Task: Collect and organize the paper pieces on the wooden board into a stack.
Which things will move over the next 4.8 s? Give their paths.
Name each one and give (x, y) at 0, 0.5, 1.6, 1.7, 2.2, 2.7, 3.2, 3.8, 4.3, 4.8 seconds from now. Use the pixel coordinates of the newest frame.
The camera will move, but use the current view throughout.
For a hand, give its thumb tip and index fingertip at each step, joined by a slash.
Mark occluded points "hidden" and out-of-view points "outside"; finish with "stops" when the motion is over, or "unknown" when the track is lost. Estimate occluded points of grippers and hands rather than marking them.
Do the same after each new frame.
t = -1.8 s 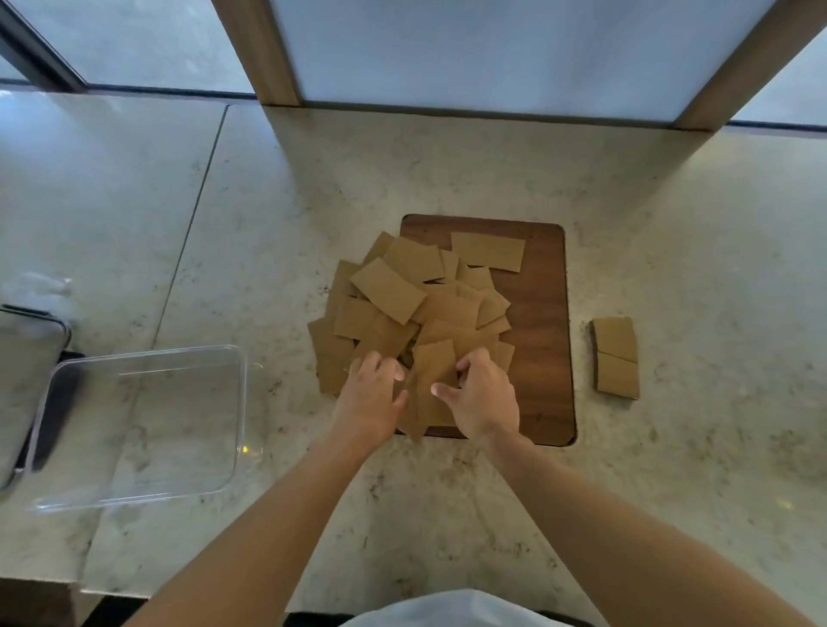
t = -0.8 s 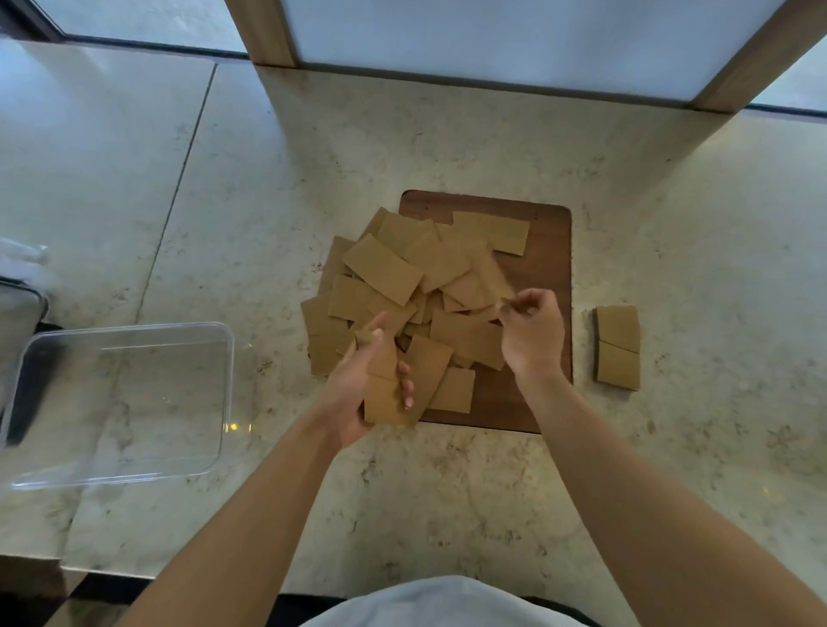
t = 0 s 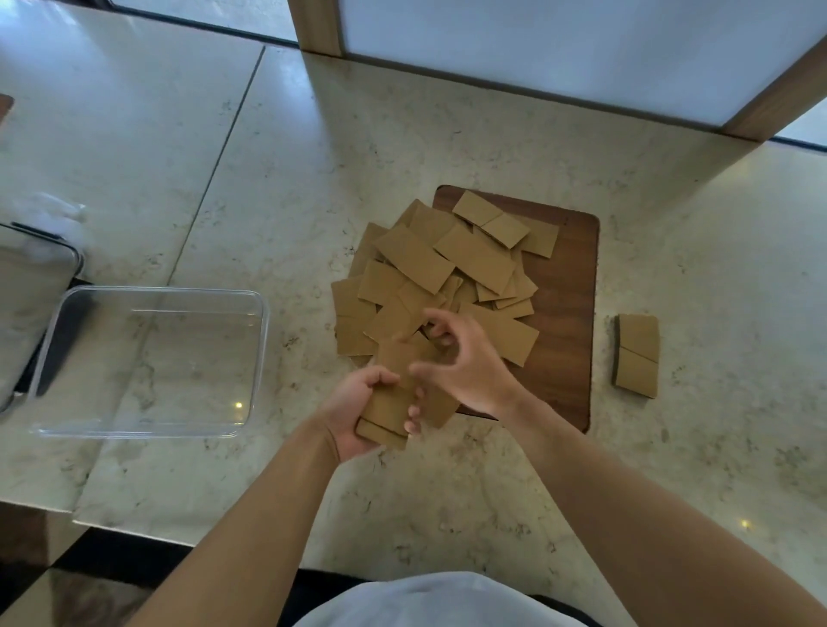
stack of brown paper sleeves: (389, 396) (372, 392) (347, 381) (352, 381) (428, 395) (443, 361) (396, 356) (422, 364) (327, 351) (343, 349)
brown paper sleeve: (413, 257) (413, 257) (413, 257) (413, 257) (413, 257) (413, 257) (413, 257) (413, 257) (413, 257) (429, 314)
brown paper sleeve: (504, 335) (504, 335) (504, 335) (504, 335) (504, 335) (524, 330) hidden hidden hidden hidden
brown paper sleeve: (437, 398) (457, 387) (417, 384) (422, 383) (439, 378) hidden hidden hidden hidden hidden
left hand: (404, 386)/(424, 372) (378, 347)/(394, 341) (350, 339)/(352, 337) (356, 334)/(359, 336) (461, 368)/(462, 353) (452, 304)/(461, 324) (412, 331)/(406, 306) (443, 344)/(426, 337) (321, 308)/(322, 305) (304, 297)/(345, 302)
right hand: (409, 367)/(424, 312) (462, 359)/(482, 328) (420, 389)/(442, 355) (443, 373)/(455, 340) (439, 342)/(447, 314) (522, 328)/(523, 339) (447, 384)/(458, 350) (429, 352)/(420, 373) (387, 327)/(382, 275) (428, 293)/(432, 281)

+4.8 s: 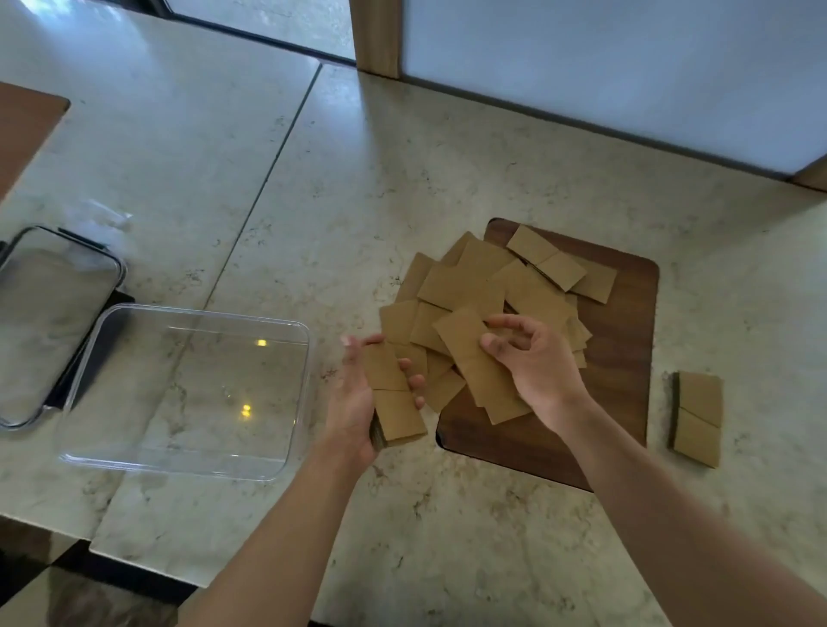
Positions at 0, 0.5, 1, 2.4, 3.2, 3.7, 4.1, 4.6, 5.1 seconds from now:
stack of brown paper sleeves: (392, 393) (465, 396) (435, 371) (485, 382) (492, 374) (494, 299) (492, 281) (489, 302) (523, 346)
brown paper sleeve: (547, 257) (547, 257) (547, 257) (547, 257) (547, 257) (547, 257) (576, 247) (598, 247) (626, 246)
brown paper sleeve: (476, 356) (492, 362) hidden hidden hidden hidden hidden hidden hidden
brown paper sleeve: (534, 296) (534, 296) (534, 296) (534, 296) (534, 296) (534, 296) (534, 296) (526, 295) (528, 334)
left hand: (354, 334)/(391, 338) (449, 327)/(477, 328) (432, 310)/(432, 305) (484, 308)/(489, 312) (506, 337)/(494, 322) (504, 259)/(488, 253) (500, 236)/(488, 233) (511, 275)/(486, 251) (549, 294)/(559, 322)
right hand: (481, 336)/(486, 324) (498, 351)/(512, 344) (470, 303)/(491, 270) (533, 346)/(542, 313) (494, 362)/(513, 337) (574, 257)/(558, 268) (592, 239)/(601, 240) (525, 304)/(545, 288) (514, 327)/(514, 263)

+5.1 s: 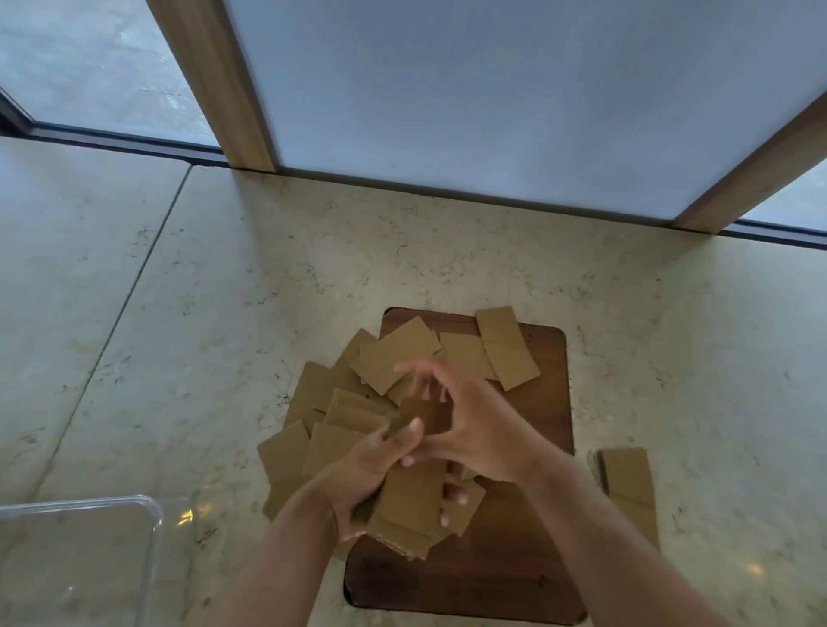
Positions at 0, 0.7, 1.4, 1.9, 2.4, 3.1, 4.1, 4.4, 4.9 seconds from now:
stack of brown paper sleeves: (411, 485) (407, 420) (400, 466) (397, 456) (348, 426) (342, 424) (369, 439) (387, 447) (399, 408)
brown paper sleeve: (507, 346) (476, 376) hidden hidden hidden hidden hidden hidden hidden
left hand: (430, 418)/(456, 436) (393, 367)/(414, 353) (421, 441)/(390, 383) (414, 438)/(396, 401) (340, 380)/(342, 364) (349, 411)/(339, 369) (360, 378)/(399, 371) (392, 414)/(410, 407) (414, 385)/(411, 374)
right hand: (398, 461)/(391, 384) (475, 373)/(467, 368) (448, 405)/(449, 388) (401, 410)/(408, 408) (415, 346)/(421, 328) (380, 373)/(383, 384) (422, 407)/(405, 351) (382, 407)/(396, 365) (485, 340)/(477, 332)

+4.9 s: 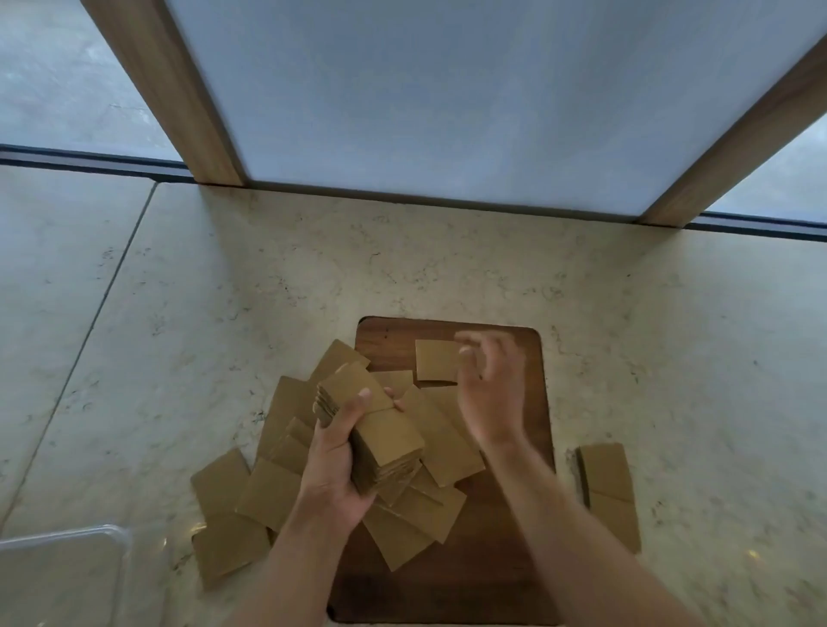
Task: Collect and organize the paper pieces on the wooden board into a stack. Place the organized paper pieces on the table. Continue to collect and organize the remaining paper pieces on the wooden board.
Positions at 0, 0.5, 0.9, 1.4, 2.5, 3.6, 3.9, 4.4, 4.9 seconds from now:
stack of brown paper sleeves: (372, 420) (401, 424) (438, 458) (496, 512) (657, 507) (635, 494) (633, 498) stops
brown paper sleeve: (448, 361) (415, 400) hidden hidden hidden hidden hidden hidden hidden
left hand: (383, 397)/(386, 384) (411, 392)/(409, 385) (457, 461)/(434, 414) (467, 486)/(466, 448) (642, 445)/(646, 459) (645, 473)/(590, 418) (656, 464)/(586, 418) (636, 464)/(566, 410) (384, 451)/(404, 450)
right hand: (457, 346)/(449, 338) (428, 380)/(410, 386) (453, 490)/(432, 477) (508, 533)/(516, 475) (661, 534)/(644, 495) (657, 520)/(636, 475) (647, 496)/(624, 517) (671, 486)/(655, 467) (431, 455)/(459, 427)

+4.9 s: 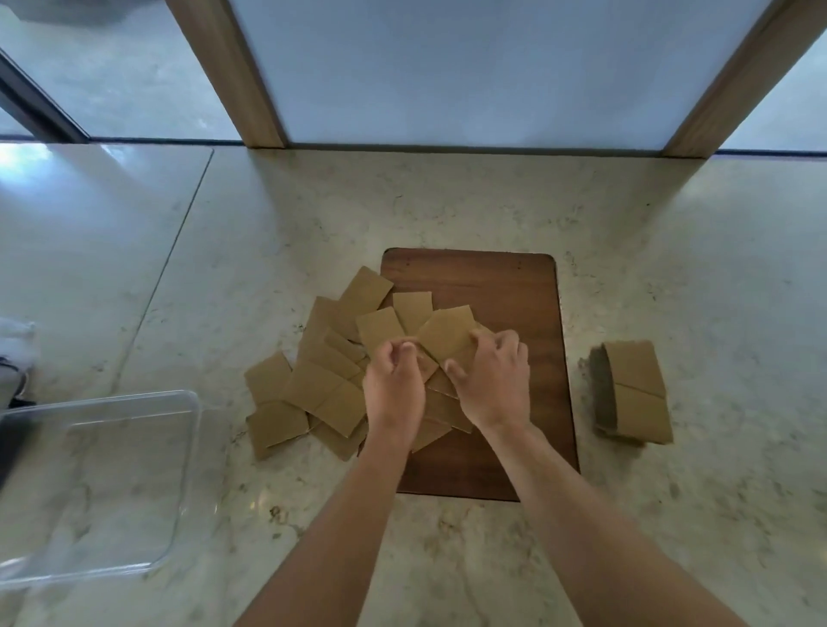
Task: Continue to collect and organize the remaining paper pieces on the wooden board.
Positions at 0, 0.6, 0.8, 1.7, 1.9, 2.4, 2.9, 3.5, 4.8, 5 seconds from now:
stack of brown paper sleeves: (439, 337) (412, 366) (387, 359) (356, 409) (311, 405) (330, 378) (335, 371) (340, 375) (349, 368) (338, 351)
left hand: (404, 345)/(420, 344) (410, 337)/(432, 333) (386, 328)/(392, 305) (363, 376)/(381, 348) (312, 381)/(313, 344) (347, 329)/(334, 314) (351, 344)/(329, 319) (363, 346)/(354, 321) (336, 324)/(357, 326) (324, 306)/(330, 306)
right hand: (447, 357)/(474, 337) (455, 359)/(446, 378) (462, 358)/(515, 353) (346, 369)/(371, 317) (376, 351)/(417, 334) (378, 332)/(385, 327) (436, 328)/(439, 318) (376, 364)/(401, 335) (387, 319)/(382, 322) (402, 326)/(442, 307)

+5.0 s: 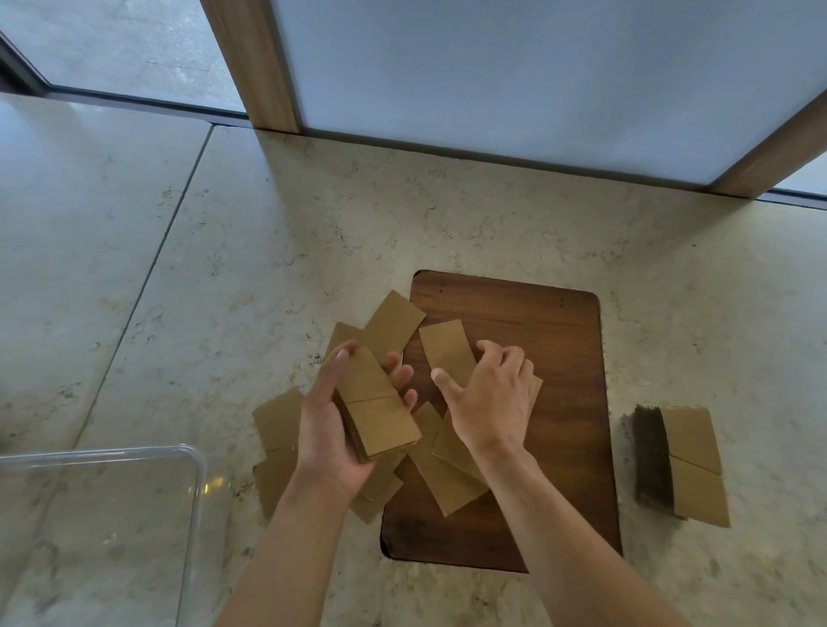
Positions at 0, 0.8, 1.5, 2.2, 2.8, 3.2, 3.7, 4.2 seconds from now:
stack of brown paper sleeves: (373, 403) (373, 402) (311, 409) (302, 539) (332, 563) (385, 553) (417, 486) (390, 482)
left hand: (361, 351)/(363, 345) (387, 372)/(381, 348) (288, 339)/(313, 349) (275, 467)/(276, 458) (273, 484)/(311, 461) (371, 484)/(372, 439) (434, 459)/(408, 403) (359, 413)/(407, 409)
right hand: (437, 366)/(479, 345) (407, 344)/(410, 334) (411, 302)/(420, 285) (373, 421)/(385, 401) (394, 466)/(386, 458) (395, 520)/(410, 437) (508, 425)/(529, 419) (492, 452)/(474, 425)

